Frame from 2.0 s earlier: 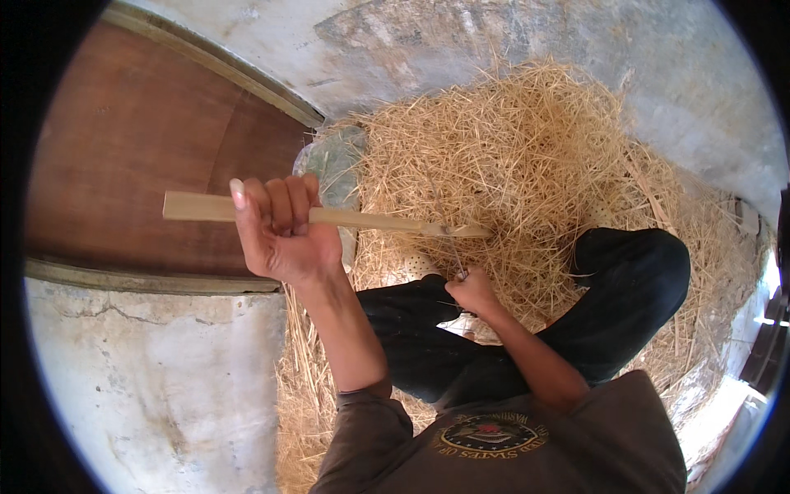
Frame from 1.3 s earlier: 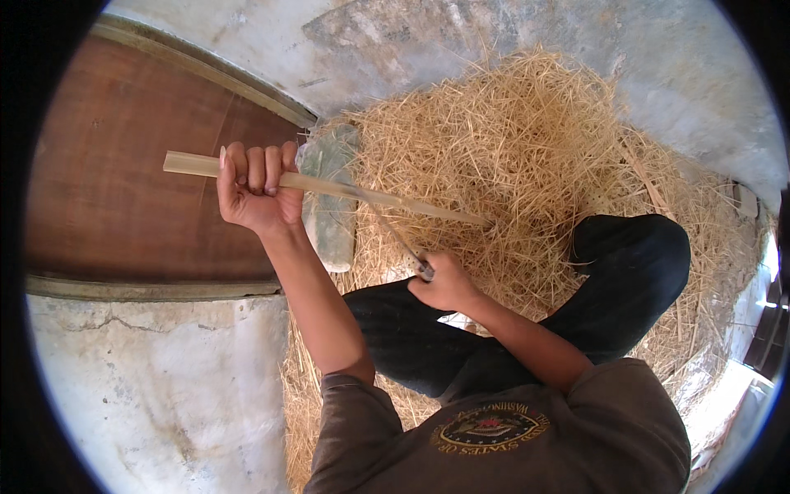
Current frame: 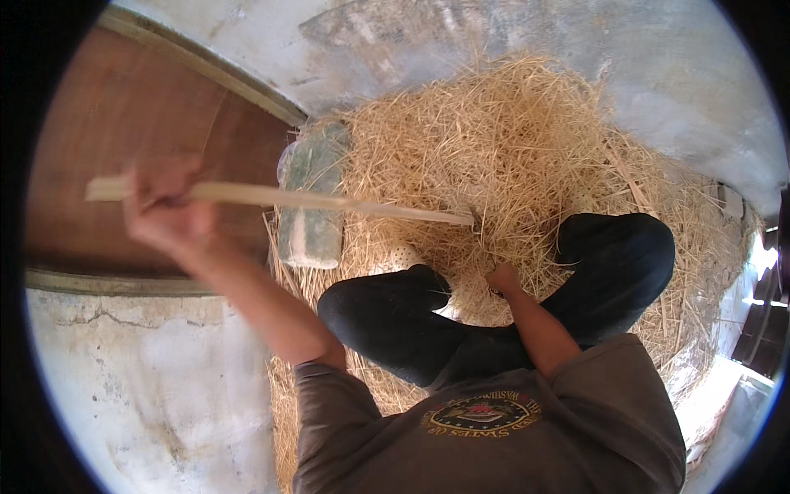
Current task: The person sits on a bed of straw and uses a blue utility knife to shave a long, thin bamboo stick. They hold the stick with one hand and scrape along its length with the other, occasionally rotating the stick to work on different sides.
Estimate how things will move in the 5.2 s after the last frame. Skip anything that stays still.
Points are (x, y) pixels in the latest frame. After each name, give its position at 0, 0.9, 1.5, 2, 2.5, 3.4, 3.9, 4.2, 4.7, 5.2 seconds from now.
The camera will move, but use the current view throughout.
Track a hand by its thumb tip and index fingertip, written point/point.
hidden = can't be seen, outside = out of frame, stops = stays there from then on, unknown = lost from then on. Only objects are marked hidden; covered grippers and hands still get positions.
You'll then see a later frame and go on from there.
long thin bamboo strip: (321, 201) (329, 175) (346, 152) (358, 172) (437, 206) (420, 189) (433, 217) (423, 222) (438, 270) (447, 297)
blue utility knife: hidden (604, 335) (604, 335) (607, 331) (557, 137) (472, 131) (474, 135) (461, 182) (475, 155) (497, 103)
long metal knife: (486, 247) (653, 365) (636, 380) (636, 380) hidden hidden hidden hidden hidden hidden
left hand: (121, 184)/(140, 203) (141, 333)/(163, 333) (148, 348)/(174, 347) (181, 358)/(207, 357) (255, 344)/(279, 347) (433, 207)/(445, 199) (446, 228)/(453, 215) (437, 233)/(445, 221) (450, 286)/(457, 269) (452, 321)/(452, 300)
right hand: (485, 277)/(495, 274) (630, 365)/(630, 371) (563, 354)/(572, 348) (608, 331)/(616, 325) (521, 125)/(507, 137) (442, 156)/(478, 145) (446, 185)/(490, 159) (439, 213)/(474, 168) (448, 180)/(490, 157) (459, 135)/(505, 131)

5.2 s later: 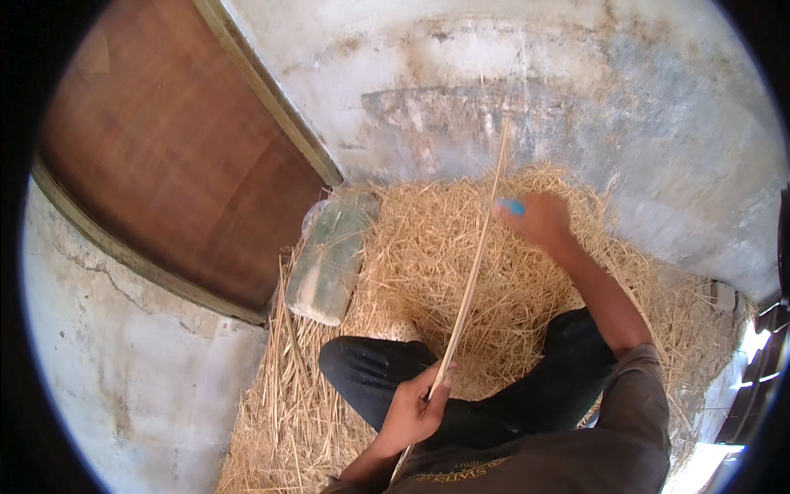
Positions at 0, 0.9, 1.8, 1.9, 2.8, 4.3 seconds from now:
long thin bamboo strip: (448, 358) (463, 384) (424, 318) (425, 319) (438, 341) (423, 332)
blue utility knife: (518, 209) (560, 179) (464, 309) (465, 309) (482, 256) (469, 305)
left hand: (448, 378)/(451, 362) (451, 432)/(450, 415) (425, 332)/(441, 332) (426, 333)/(442, 335) (443, 355)/(452, 344) (433, 346)/(439, 345)
right hand: (483, 230)/(521, 233) (539, 172)/(565, 189) (443, 327)/(475, 308) (442, 328)/(475, 309) (452, 281)/(484, 271) (445, 327)/(477, 293)

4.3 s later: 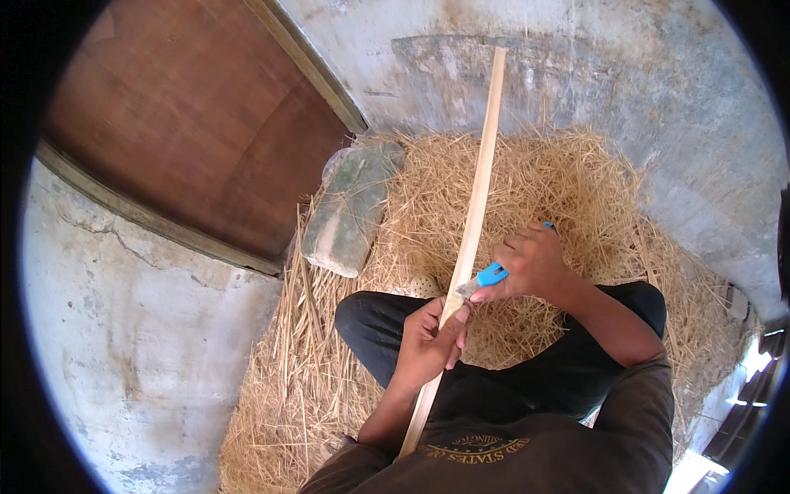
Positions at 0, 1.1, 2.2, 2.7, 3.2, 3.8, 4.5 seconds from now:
long thin bamboo strip: (456, 294) (463, 308) (450, 289) (455, 302) (457, 306) (483, 326) (440, 301)
blue utility knife: (502, 268) (563, 192) (502, 250) (507, 263) (519, 202) (568, 119) (560, 196)
left hand: (465, 311)/(471, 310) (464, 331)/(472, 333) (464, 310)/(467, 310) (464, 326)/(467, 327) (469, 332)/(470, 332) (478, 368)/(482, 365) (444, 332)/(445, 337)
right hand: (478, 290)/(514, 256) (538, 193)/(566, 198) (481, 261)/(518, 233) (482, 271)/(518, 256) (495, 225)/(536, 202) (545, 128)/(576, 127) (542, 195)/(560, 202)

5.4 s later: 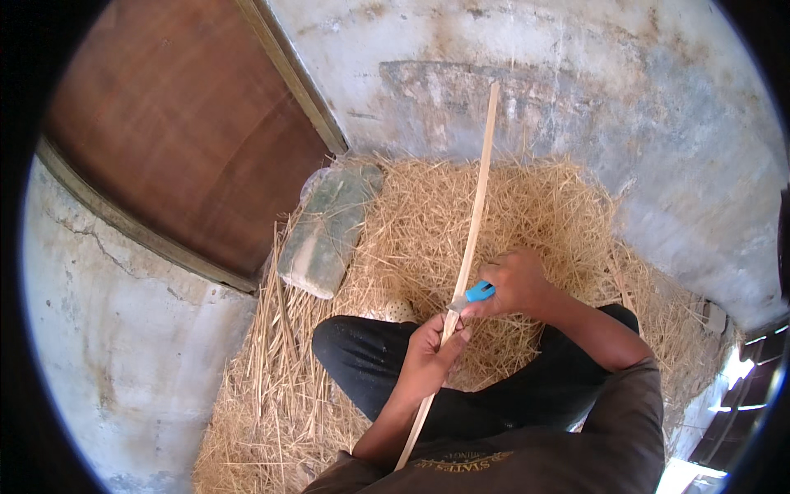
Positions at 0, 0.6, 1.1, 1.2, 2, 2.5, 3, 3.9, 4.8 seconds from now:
long thin bamboo strip: (454, 311) (450, 325) (452, 330) (448, 335) (437, 320) (450, 341) (459, 359) (430, 378) (441, 315)
blue utility knife: (489, 287) (495, 284) (503, 261) (490, 300) (484, 277) (519, 205) (534, 213) hidden (479, 289)
left hand: (466, 333)/(464, 332) (463, 345)/(461, 345) (466, 351)/(459, 354) (465, 351)/(459, 352) (451, 334)/(441, 327) (458, 365)/(453, 356) (462, 388)/(460, 377) (438, 416)/(431, 415) (459, 342)/(452, 340)
right hand: (463, 321)/(496, 289) (470, 306)/(501, 285) (480, 268)/(512, 258) (472, 295)/(503, 276) (459, 308)/(497, 277) (489, 217)/(524, 225) (508, 213)/(541, 224) (596, 177)/(609, 203) (463, 293)/(493, 272)

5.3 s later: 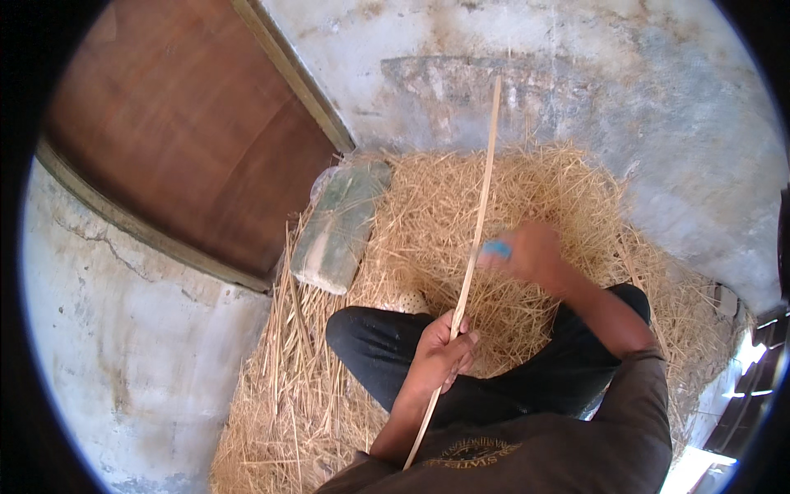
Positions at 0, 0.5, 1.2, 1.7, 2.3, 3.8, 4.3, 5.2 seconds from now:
long thin bamboo strip: (460, 309) (460, 299) (465, 326) (464, 342) (473, 360) (453, 304) (458, 324) (459, 291)
blue utility knife: (504, 249) (499, 260) (531, 185) (521, 253) (578, 134) (505, 238) (531, 172) (505, 247)
left hand: (477, 335)/(465, 330) (475, 336)/(466, 333) (472, 360)/(464, 360) (466, 387)/(460, 385) (466, 416)/(463, 409) (454, 332)/(461, 326) (459, 364)/(464, 357) (449, 314)/(465, 320)
right hand: (476, 267)/(510, 257) (472, 298)/(507, 273) (493, 211)/(525, 217) (497, 261)/(522, 244) (560, 123)/(578, 151) (478, 271)/(512, 242) (512, 168)/(545, 183) (473, 274)/(509, 261)

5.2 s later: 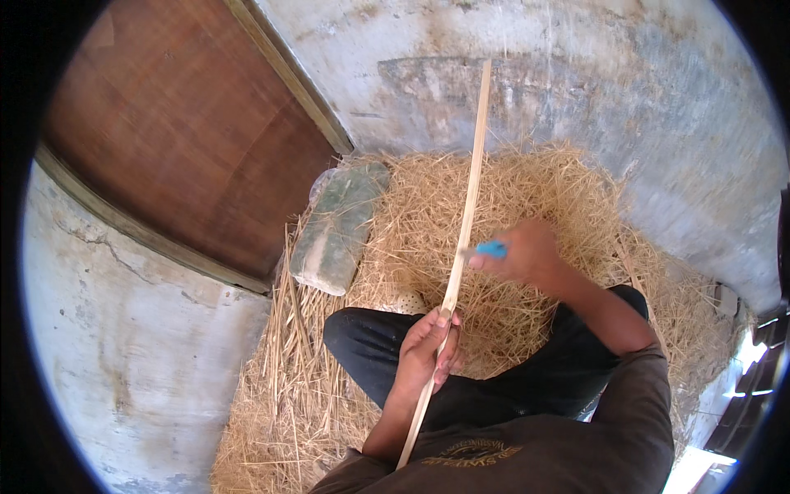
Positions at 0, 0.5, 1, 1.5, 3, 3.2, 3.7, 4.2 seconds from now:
long thin bamboo strip: (452, 294) (454, 303) (454, 317) (457, 329) (451, 296) (449, 295) (413, 303) (436, 297)
blue utility knife: (499, 249) (495, 270) (502, 241) (511, 231) (483, 282) (482, 280) (550, 179) (473, 283)
left hand: (442, 317)/(459, 323) (454, 324)/(461, 330) (455, 340)/(461, 346) (454, 353)/(461, 358) (462, 321)/(464, 310) (460, 320)/(463, 309) (430, 332)/(423, 318) (452, 317)/(449, 305)
right hand: (467, 277)/(504, 263) (469, 302)/(502, 272) (482, 242)/(508, 235) (491, 231)/(521, 227) (465, 315)/(498, 276) (463, 312)/(497, 272) (522, 176)/(543, 191) (450, 314)/(487, 280)

